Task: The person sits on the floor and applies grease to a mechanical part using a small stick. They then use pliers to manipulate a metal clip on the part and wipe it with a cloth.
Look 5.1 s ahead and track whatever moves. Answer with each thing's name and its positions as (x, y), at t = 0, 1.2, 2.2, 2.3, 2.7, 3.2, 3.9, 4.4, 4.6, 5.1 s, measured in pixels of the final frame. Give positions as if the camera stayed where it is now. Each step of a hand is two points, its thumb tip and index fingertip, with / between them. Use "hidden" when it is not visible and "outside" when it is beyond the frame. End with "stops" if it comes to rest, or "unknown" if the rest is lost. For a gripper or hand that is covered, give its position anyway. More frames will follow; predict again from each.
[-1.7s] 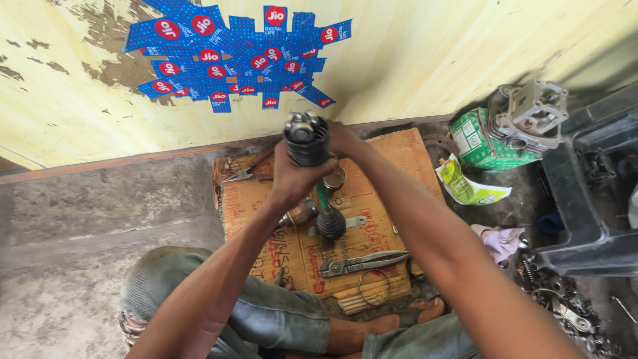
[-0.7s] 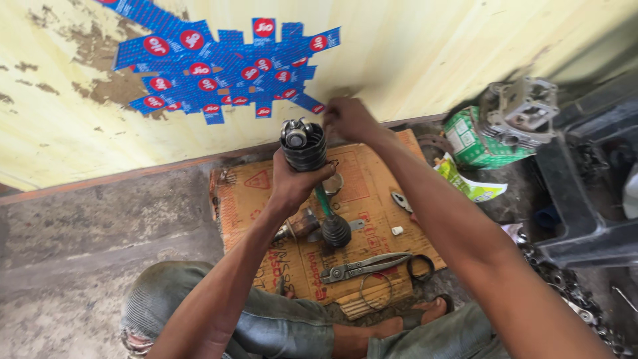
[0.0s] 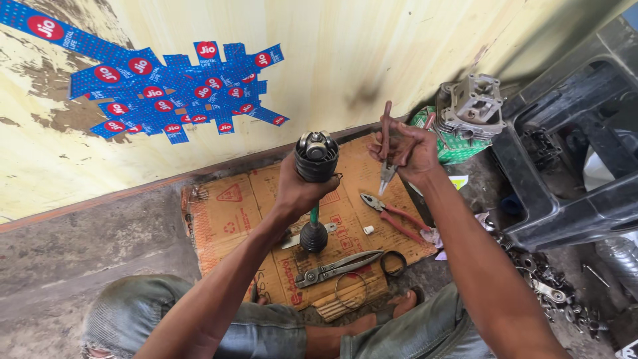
green drive axle with black rubber boots: (315, 201) (330, 196) (324, 201) stops
needle-nose circlip pliers with maroon handles: (390, 155) (416, 137) (388, 154) (397, 148) (411, 70) (379, 69) (375, 75) (378, 72) (371, 74) (367, 74)
small metal circlip: hidden hidden (349, 140) (349, 140) (347, 144) (344, 149) stops
left hand: (338, 180)/(330, 159) (357, 176)/(347, 151) (362, 174)/(351, 153) (362, 174)/(352, 155) (344, 162)/(350, 143) (336, 157)/(338, 144) stops
right hand: (403, 123)/(383, 117) (387, 133)/(385, 113) (362, 141)/(357, 133) (371, 128)/(364, 120) (431, 35)/outside (394, 28)/outside (394, 40)/outside (400, 32)/outside (390, 37)/outside (389, 40)/outside

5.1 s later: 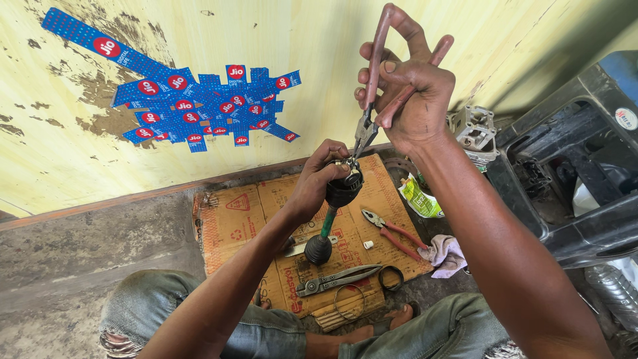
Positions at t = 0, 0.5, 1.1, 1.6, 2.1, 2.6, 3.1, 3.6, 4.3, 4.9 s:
needle-nose circlip pliers with maroon handles: (380, 102) (380, 108) (387, 113) (392, 110) (391, 109) (392, 112) (400, 117) (394, 116) (385, 107) (386, 107)
left hand: (343, 171)/(345, 157) (341, 168)/(344, 156) (337, 161)/(341, 150) (338, 161)/(341, 149) (342, 161)/(345, 150) (344, 161)/(347, 150) (349, 168)/(351, 155) (344, 164)/(348, 152) (347, 167)/(351, 155) (375, 192)/(360, 160)
right hand: (393, 73)/(394, 14) (381, 100)/(393, 18) (390, 128)/(421, 28) (395, 125)/(434, 25) (395, 127)/(416, 19) (395, 128)/(414, 23) (409, 115)/(433, 29) (399, 122)/(426, 30) (399, 106)/(405, 13) (389, 91)/(403, 21)

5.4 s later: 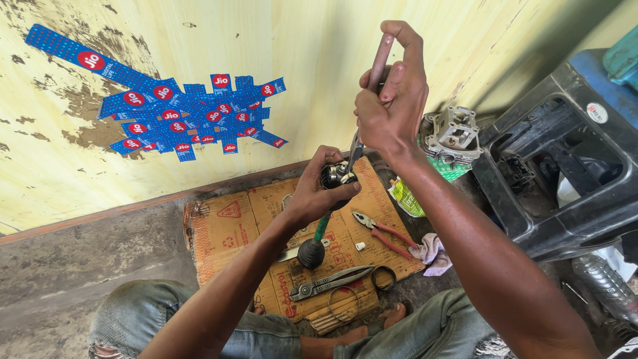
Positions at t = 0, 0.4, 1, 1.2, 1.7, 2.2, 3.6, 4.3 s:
green drive axle with black rubber boots: (326, 215) (325, 215) (323, 214) (323, 212) (324, 212) (322, 213) (325, 221) (312, 196)
needle-nose circlip pliers with maroon handles: (370, 108) (374, 108) (367, 104) (365, 102) (365, 107) (363, 106) (373, 104) (386, 232)
left hand: (358, 187)/(342, 162) (359, 184)/(340, 161) (356, 181)/(335, 159) (353, 178)/(333, 158) (354, 181)/(345, 163) (354, 179)/(342, 161) (356, 196)/(341, 169) (314, 143)/(297, 129)
right hand: (373, 92)/(390, 28) (375, 93)/(400, 30) (360, 91)/(389, 25) (371, 91)/(398, 17) (373, 95)/(387, 13) (367, 97)/(365, 39) (417, 45)/(390, 50) (352, 222)/(352, 205)

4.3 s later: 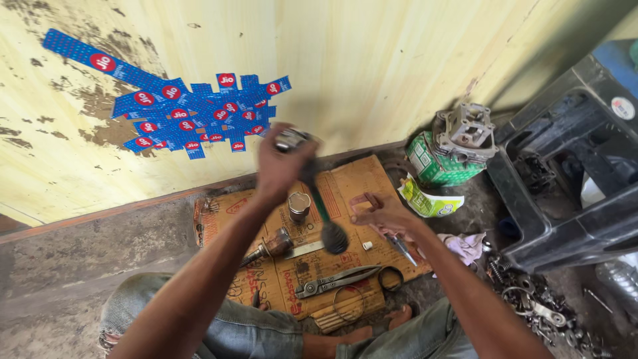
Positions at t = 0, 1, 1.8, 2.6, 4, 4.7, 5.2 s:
green drive axle with black rubber boots: (315, 195) (347, 210) (327, 213) (318, 209) stops
needle-nose circlip pliers with maroon handles: (391, 233) hidden hidden (375, 215) (360, 216) stops
left hand: (317, 143)/(300, 129) (327, 223)/(324, 232) (347, 206)/(334, 169) (343, 203)/(339, 167) (338, 206)/(335, 171) stops
right hand: (356, 222)/(357, 205) (342, 191)/(351, 165) (338, 164)/(351, 158) (335, 224)/(336, 215) (348, 201)/(350, 200) (347, 160)/(343, 155) (338, 161)/(336, 156)

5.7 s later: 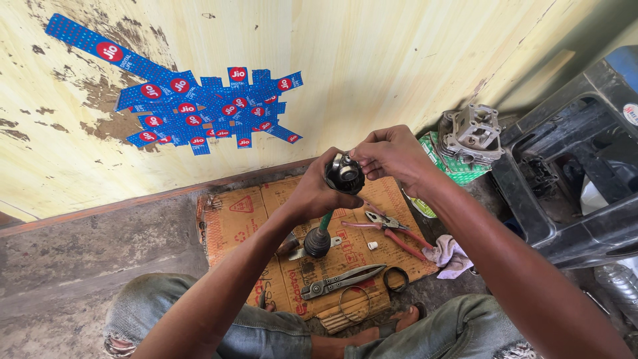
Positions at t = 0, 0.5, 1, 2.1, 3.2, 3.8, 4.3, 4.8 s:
needle-nose circlip pliers with maroon handles: (376, 218) (376, 218) (376, 218) (375, 216) (433, 150) (406, 105) (385, 104) (385, 101)
left hand: (360, 205)/(352, 169) (363, 205)/(356, 162) (348, 160)/(348, 153) (351, 158)/(342, 151) (354, 162)/(341, 152) (360, 171)/(344, 159) stops
right hand: (355, 152)/(359, 158) (363, 160)/(362, 154) (369, 161)/(362, 149) (386, 234)/(388, 208) (425, 167)/(424, 132) (436, 71)/(431, 14) (407, 72)/(408, 10) (407, 66)/(407, 8)

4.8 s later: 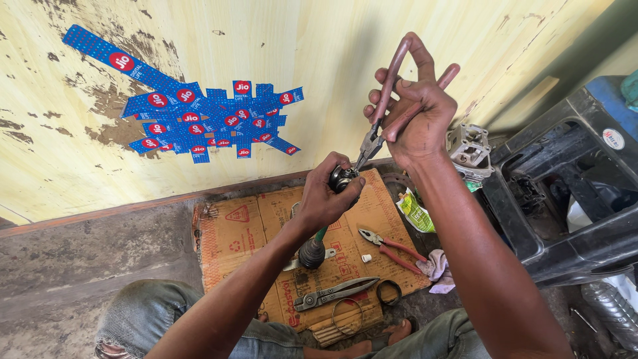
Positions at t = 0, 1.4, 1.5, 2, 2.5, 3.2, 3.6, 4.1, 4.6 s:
left hand: (362, 181)/(348, 172) (344, 177)/(343, 171) (344, 177)/(344, 170) (345, 181)/(344, 173) (343, 181)/(343, 173) (342, 179)/(342, 173) (341, 177)/(340, 172) (341, 177)/(341, 171) (356, 196)/(345, 174)
right hand: (409, 88)/(410, 36) (409, 80)/(405, 39) (405, 82)/(404, 40) (401, 88)/(400, 39) (390, 96)/(399, 37) (387, 106)/(407, 34) (390, 115)/(415, 32) (401, 115)/(424, 46) (395, 96)/(407, 35)

